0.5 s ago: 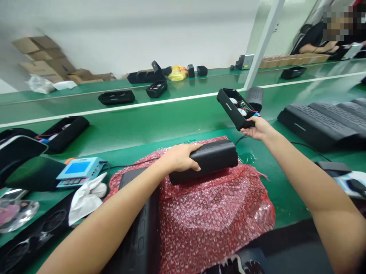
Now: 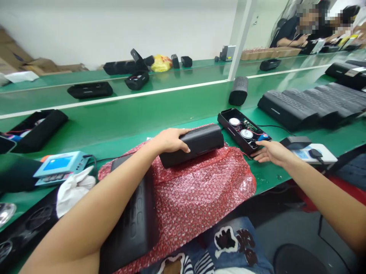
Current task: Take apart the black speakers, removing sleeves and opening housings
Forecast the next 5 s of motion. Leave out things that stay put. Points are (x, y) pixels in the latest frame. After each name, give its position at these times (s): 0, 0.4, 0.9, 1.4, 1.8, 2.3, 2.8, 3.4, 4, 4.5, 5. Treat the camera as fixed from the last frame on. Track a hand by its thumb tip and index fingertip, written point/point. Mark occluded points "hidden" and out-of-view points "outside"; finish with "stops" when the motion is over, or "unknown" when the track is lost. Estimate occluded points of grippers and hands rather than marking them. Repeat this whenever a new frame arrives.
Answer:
right hand: (256, 144)/(253, 145) (203, 157)/(198, 128) (189, 150)/(170, 130) (189, 150)/(173, 134) (190, 151)/(173, 133) (189, 151)/(174, 132) (190, 150)/(171, 130) (187, 142)/(169, 132) (187, 154)/(170, 131) (186, 155)/(171, 133) (186, 155)/(171, 135)

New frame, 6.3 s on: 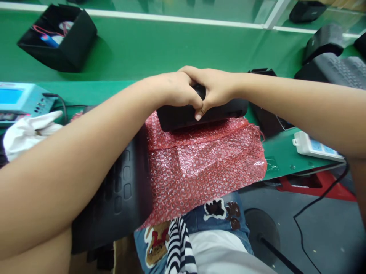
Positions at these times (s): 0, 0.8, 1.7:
black speaker with textured cover: (202, 110) (201, 111) (199, 77)
black speaker with textured cover: (116, 190) (116, 190) (92, 187)
left hand: (203, 109)/(193, 85) (199, 114)/(198, 88) (81, 178)/(74, 146)
right hand: (186, 104)/(176, 80) (190, 119)/(174, 84) (197, 93)/(183, 50)

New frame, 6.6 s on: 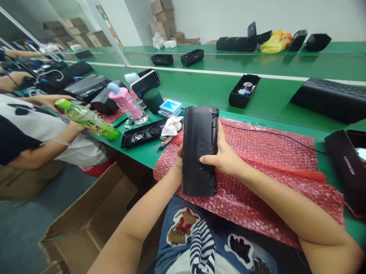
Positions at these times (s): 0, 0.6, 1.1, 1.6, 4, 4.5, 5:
black speaker with textured cover: (200, 151) (200, 150) (200, 150) (202, 148) (248, 87) stops
open speaker housing with drivers: (245, 90) (245, 90) (245, 90) (245, 90) (276, 92) (273, 111) (243, 155)
right hand: (200, 158)/(220, 118) (200, 158)/(218, 119) (201, 157)/(218, 119) (207, 150)/(213, 118) (261, 92)/(292, 76) (271, 113)/(300, 89) (278, 153)/(311, 125)

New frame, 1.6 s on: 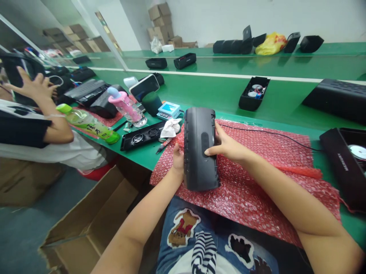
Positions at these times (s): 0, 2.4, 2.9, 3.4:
black speaker with textured cover: (201, 149) (244, 89) stops
open speaker housing with drivers: (254, 93) (271, 93) (268, 111) (241, 155)
left hand: (179, 141)/(205, 145) (211, 172)/(216, 166) (213, 176)/(220, 169) (211, 186)/(214, 172)
right hand: (205, 151)/(210, 120) (257, 93)/(286, 78) (265, 113)/(293, 90) (274, 152)/(305, 124)

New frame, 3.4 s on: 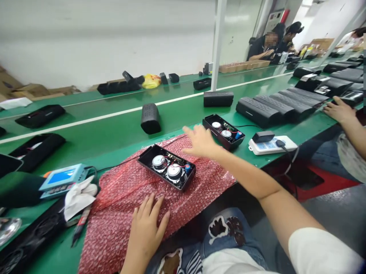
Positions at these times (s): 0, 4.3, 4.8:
black speaker cover shell: hidden (193, 198) (179, 196)
right hand: (182, 151)/(185, 128) (203, 194)/(193, 204) unknown

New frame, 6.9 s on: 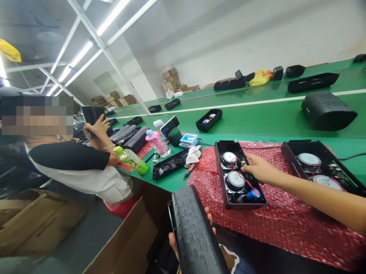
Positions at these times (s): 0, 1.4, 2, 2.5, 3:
open speaker housing with drivers: (238, 174) hidden (230, 181) (219, 181) (219, 181)
black speaker cover shell: (173, 222) hidden hidden (168, 235) (170, 233)
black speaker cover shell: (196, 232) hidden hidden (192, 240) (195, 240)

